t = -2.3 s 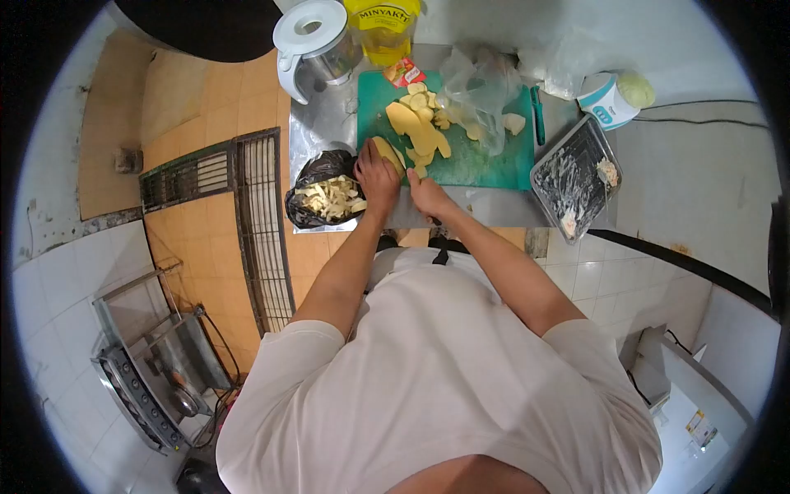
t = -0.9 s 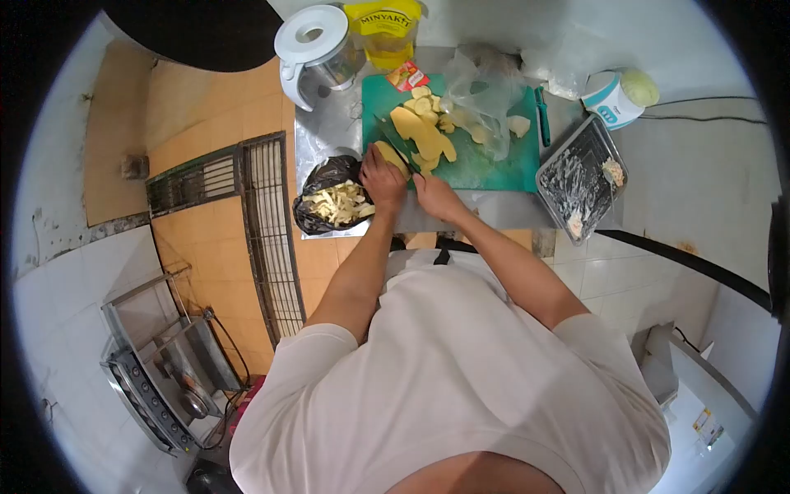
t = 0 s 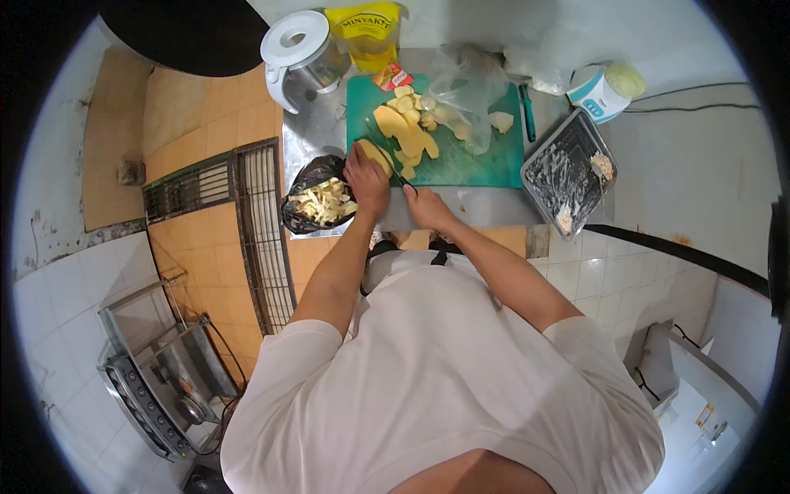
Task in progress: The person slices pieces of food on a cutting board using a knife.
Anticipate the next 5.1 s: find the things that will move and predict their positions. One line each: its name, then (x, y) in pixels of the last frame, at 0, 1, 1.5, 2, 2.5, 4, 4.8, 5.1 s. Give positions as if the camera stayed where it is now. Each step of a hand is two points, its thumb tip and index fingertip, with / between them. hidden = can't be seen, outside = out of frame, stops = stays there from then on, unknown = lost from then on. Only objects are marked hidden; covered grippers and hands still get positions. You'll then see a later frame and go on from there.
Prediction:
black-handled kitchen knife: (395, 174) (414, 187) (403, 183) (394, 177) (393, 176) (382, 179) (376, 161) (374, 152)
right hand: (405, 185)/(414, 199) (435, 206)/(444, 228) (414, 201)/(421, 211) (404, 194)/(414, 204) (402, 190)/(410, 201) (392, 211)/(389, 176) (388, 184)/(384, 159) (390, 166)/(385, 151)

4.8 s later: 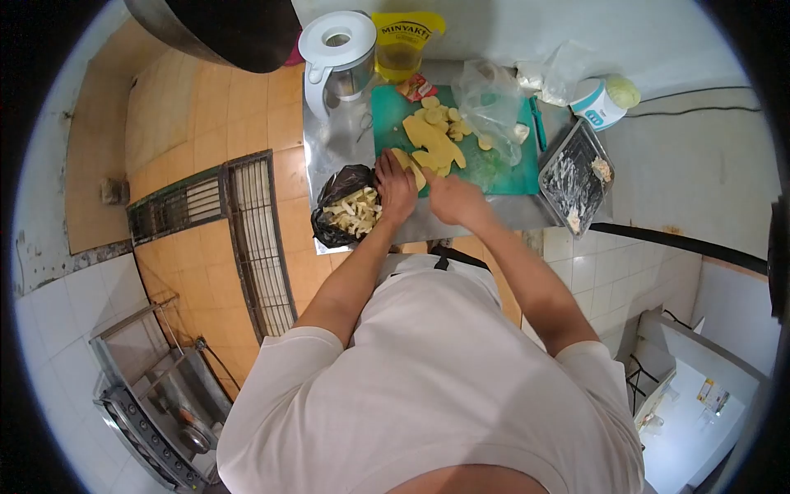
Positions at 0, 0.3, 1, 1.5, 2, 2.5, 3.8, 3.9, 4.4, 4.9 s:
black-handled kitchen knife: (422, 170) (421, 162) (424, 176) (431, 178) stops
right hand: (437, 194)/(428, 169) (440, 176)/(429, 161) (447, 213)/(436, 182) (452, 215)/(440, 183) (451, 218)/(442, 184) (448, 218)/(438, 186) (444, 211)/(435, 183) stops

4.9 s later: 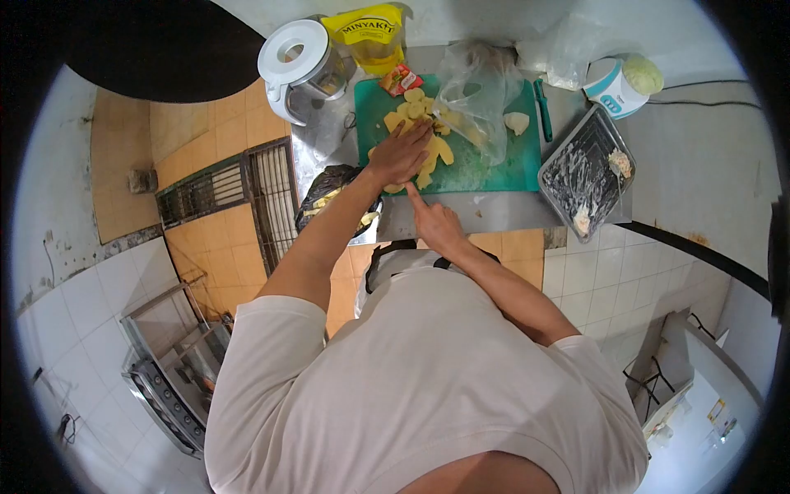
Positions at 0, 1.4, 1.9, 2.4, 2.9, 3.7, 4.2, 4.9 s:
black-handled kitchen knife: (409, 183) (385, 164) (383, 157) (396, 179) (399, 177) (412, 186) (408, 183) (398, 179)
left hand: (425, 154)/(428, 131) (384, 169)/(366, 153) (384, 171)/(365, 154) (384, 172)/(366, 154) (383, 171)/(366, 153) (380, 172)/(364, 154) (383, 170)/(366, 153) (389, 171)/(367, 154)
right hand: (420, 213)/(410, 180) (403, 201)/(398, 171) (398, 188)/(392, 161) (417, 217)/(410, 186) (418, 216)/(409, 183) (427, 217)/(431, 222) (420, 205)/(429, 215) (409, 187)/(430, 217)

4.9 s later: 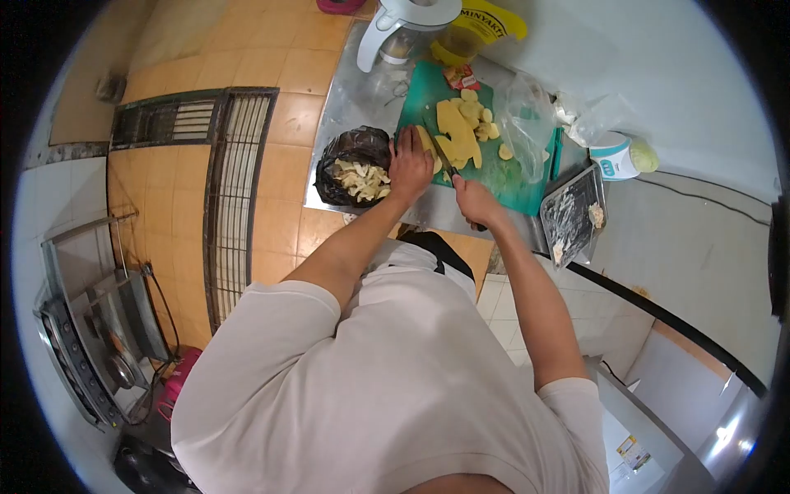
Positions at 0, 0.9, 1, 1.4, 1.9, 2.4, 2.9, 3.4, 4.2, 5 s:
black-handled kitchen knife: (446, 163) (449, 179) (449, 184) (445, 177) (449, 174) (458, 187) (450, 173) (441, 156) (435, 151) (431, 156)
left hand: (427, 153)/(413, 128) (430, 151)/(415, 129) (429, 150)/(415, 128) (429, 152)/(417, 129) (426, 135)/(408, 113) (429, 153)/(412, 131) (429, 153)/(410, 130) (429, 153)/(410, 127) (422, 148)/(409, 125) (421, 148)/(408, 123)
right hand: (455, 174)/(461, 209) (459, 200)/(459, 217) (459, 205)/(457, 222) (453, 198)/(450, 212) (461, 195)/(456, 216) (471, 204)/(471, 231) (457, 186)/(460, 214) (450, 175)/(448, 196) (439, 167)/(435, 188) (435, 172)/(435, 195)

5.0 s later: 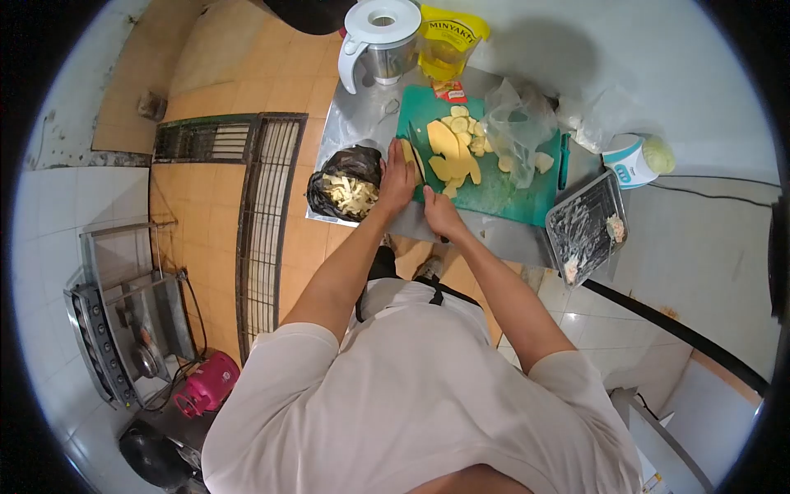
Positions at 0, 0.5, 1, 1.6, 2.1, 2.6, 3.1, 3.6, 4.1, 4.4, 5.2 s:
black-handled kitchen knife: (421, 169) (427, 189) (421, 170) (423, 175) (422, 173) (430, 192) (435, 192) (431, 193) (427, 190) (426, 173) (430, 185)
right hand: (425, 184)/(428, 208) (434, 204)/(435, 227) (425, 185)/(427, 219) (429, 185)/(432, 216) (430, 189)/(433, 207) (439, 207)/(437, 235) (443, 213)/(441, 236) (439, 216)/(436, 234) (433, 213)/(434, 229) (429, 188)/(429, 208) (434, 209)/(435, 225)

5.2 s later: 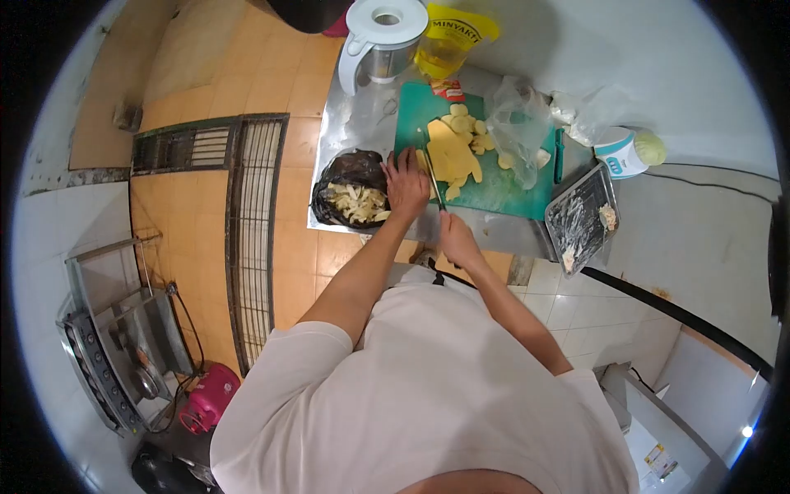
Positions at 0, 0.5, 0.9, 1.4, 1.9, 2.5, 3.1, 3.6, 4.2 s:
black-handled kitchen knife: (436, 188) (432, 181) (428, 165) (429, 174) (435, 189) (431, 177) (433, 174) (439, 180) (433, 184)
right hand: (442, 212)/(442, 227) (438, 200)/(436, 215) (431, 179)/(431, 200) (431, 216)/(438, 184) (442, 233)/(443, 200) (443, 205)/(442, 190) (452, 194)/(457, 197) (456, 195)/(463, 201) (449, 211)/(442, 184)

